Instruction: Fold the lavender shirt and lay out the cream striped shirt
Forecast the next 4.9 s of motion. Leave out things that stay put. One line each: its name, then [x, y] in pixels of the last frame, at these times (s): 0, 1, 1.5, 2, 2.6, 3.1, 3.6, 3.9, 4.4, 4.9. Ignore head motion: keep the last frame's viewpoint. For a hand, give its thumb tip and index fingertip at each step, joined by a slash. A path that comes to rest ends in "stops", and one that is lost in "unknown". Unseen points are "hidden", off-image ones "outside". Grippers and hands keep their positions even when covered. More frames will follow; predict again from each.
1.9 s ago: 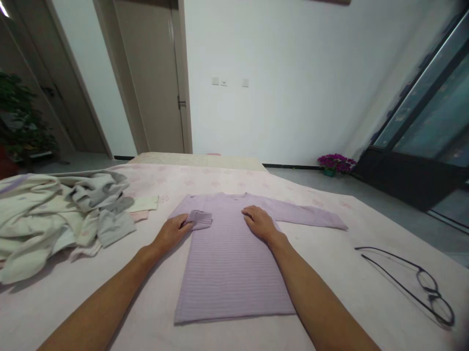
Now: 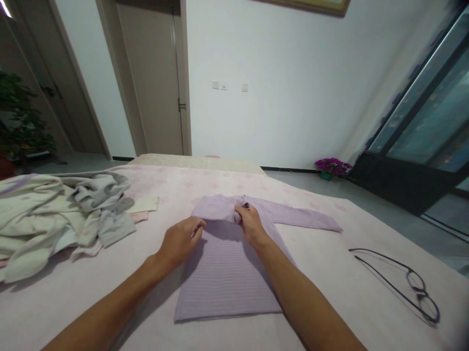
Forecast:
lavender long-sleeve shirt: [229, 252] [249, 248] [247, 250] [250, 257] [249, 257] [250, 252] [249, 258] [248, 265] [247, 235] [249, 251]
left hand: [201, 228]/[205, 229] [230, 248]/[228, 243] [215, 236]/[217, 228] unknown
right hand: [234, 206]/[237, 207] [253, 197]/[252, 189] [235, 219]/[235, 217] [233, 258]/[230, 255] [233, 251]/[232, 253] [239, 240]/[235, 245] [224, 260]/[218, 263] [221, 271]/[221, 276] [218, 272]/[210, 278] [260, 207]/[257, 202]

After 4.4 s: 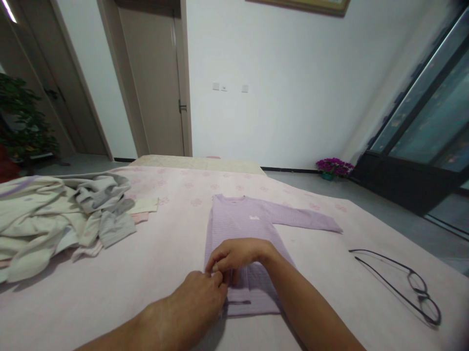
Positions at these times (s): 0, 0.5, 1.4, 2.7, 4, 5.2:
lavender long-sleeve shirt: [245, 236] [248, 252] [249, 250] [243, 252] [234, 255] [239, 258]
left hand: [216, 302]/[224, 298] [233, 267]/[232, 265] [232, 267]/[238, 249] [197, 215]/[205, 211] unknown
right hand: [216, 273]/[208, 279] [259, 208]/[256, 203] [304, 223]/[317, 222] [250, 202]/[245, 197] [253, 255]/[248, 254] [254, 199]/[253, 193]

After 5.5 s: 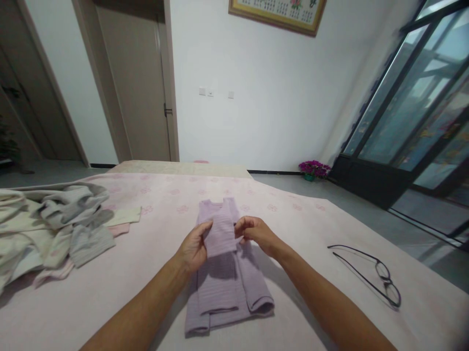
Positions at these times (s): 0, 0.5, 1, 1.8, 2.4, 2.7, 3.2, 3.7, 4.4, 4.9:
lavender long-sleeve shirt: [224, 261] [228, 258] [227, 257] [224, 250] [226, 261] stops
left hand: [217, 221]/[222, 218] [233, 243]/[235, 237] [243, 274]/[245, 262] [242, 290]/[238, 294] [259, 331]/[260, 331] [259, 331]/[264, 323] [268, 311]/[266, 311] [264, 305]/[259, 308] [261, 324]/[269, 326] [253, 319]/[257, 316]
right hand: [239, 235]/[235, 230] [231, 200]/[233, 195] [235, 211]/[234, 200] [250, 240]/[242, 230] [275, 306]/[266, 295] [278, 316]/[268, 303] [274, 308]/[268, 297] [278, 316]/[271, 302] [272, 311]/[264, 298] [281, 313]/[271, 307]

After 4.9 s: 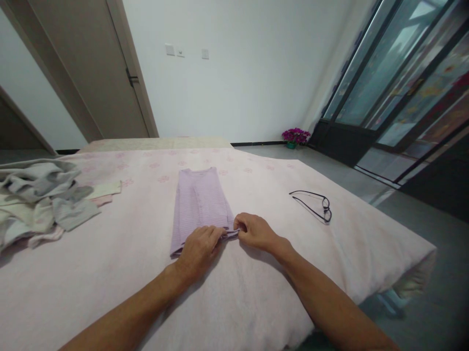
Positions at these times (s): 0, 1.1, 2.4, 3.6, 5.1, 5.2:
left hand: [221, 239]/[224, 237] [214, 234]/[221, 229] [174, 231]/[183, 228] [173, 202]/[171, 209] [168, 210]/[175, 206] [166, 208]/[174, 206]
right hand: [243, 234]/[236, 232] [239, 232]/[228, 230] [236, 228]/[215, 221] [220, 193]/[219, 194] [224, 212]/[214, 197] [222, 216]/[213, 197]

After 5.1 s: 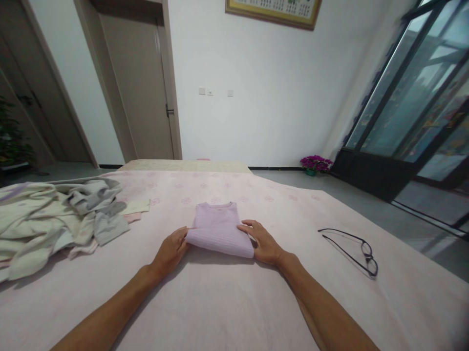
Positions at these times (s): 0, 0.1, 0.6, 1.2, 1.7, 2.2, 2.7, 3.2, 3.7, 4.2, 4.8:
lavender long-sleeve shirt: [218, 231] [218, 231] [214, 235] [212, 218] [211, 220] [213, 215] [214, 220] [213, 219] [210, 213] [249, 175] [247, 184]
left hand: [193, 237]/[198, 233] [191, 236]/[197, 233] [189, 250]/[195, 239] [190, 214]/[191, 219] [193, 214]/[190, 218] [194, 212]/[192, 207] [185, 222]/[194, 220] [205, 237]/[209, 226] [194, 216]/[194, 207] [185, 211]/[187, 207] [188, 211]/[189, 204]
right hand: [247, 246]/[238, 228] [245, 250]/[237, 227] [241, 244]/[235, 233] [235, 213]/[235, 220] [231, 214]/[235, 211] [233, 216]/[232, 213] [244, 219]/[237, 218] [216, 232]/[216, 225] [218, 219]/[213, 213] [251, 177]/[249, 175] [247, 186]/[247, 183]

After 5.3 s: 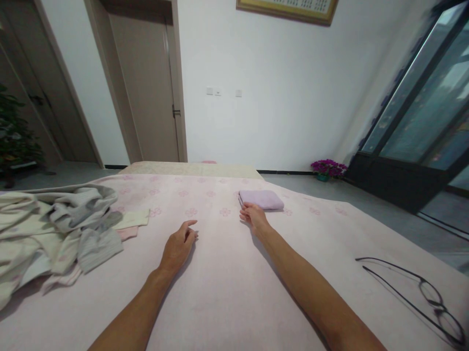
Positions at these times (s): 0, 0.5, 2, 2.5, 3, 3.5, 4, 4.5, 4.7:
grayish cream striped shirt: [88, 219] [88, 219] [83, 222] [129, 239] [173, 263] [187, 255] [186, 258] [185, 274] [186, 271]
left hand: [194, 231]/[197, 223] [195, 233]/[199, 227] [76, 217]/[71, 207] [186, 254]/[197, 225] [193, 262]/[197, 245] [205, 294]/[204, 274] [191, 300]/[198, 295] [193, 334]/[201, 325] [193, 333]/[201, 324]
right hand: [245, 206]/[245, 201] [243, 215]/[244, 202] [237, 244]/[237, 231] [240, 244]/[238, 233] [236, 252]/[234, 248] [261, 234]/[261, 240] [248, 236]/[248, 226] [237, 258]/[234, 244] [251, 244]/[247, 245]

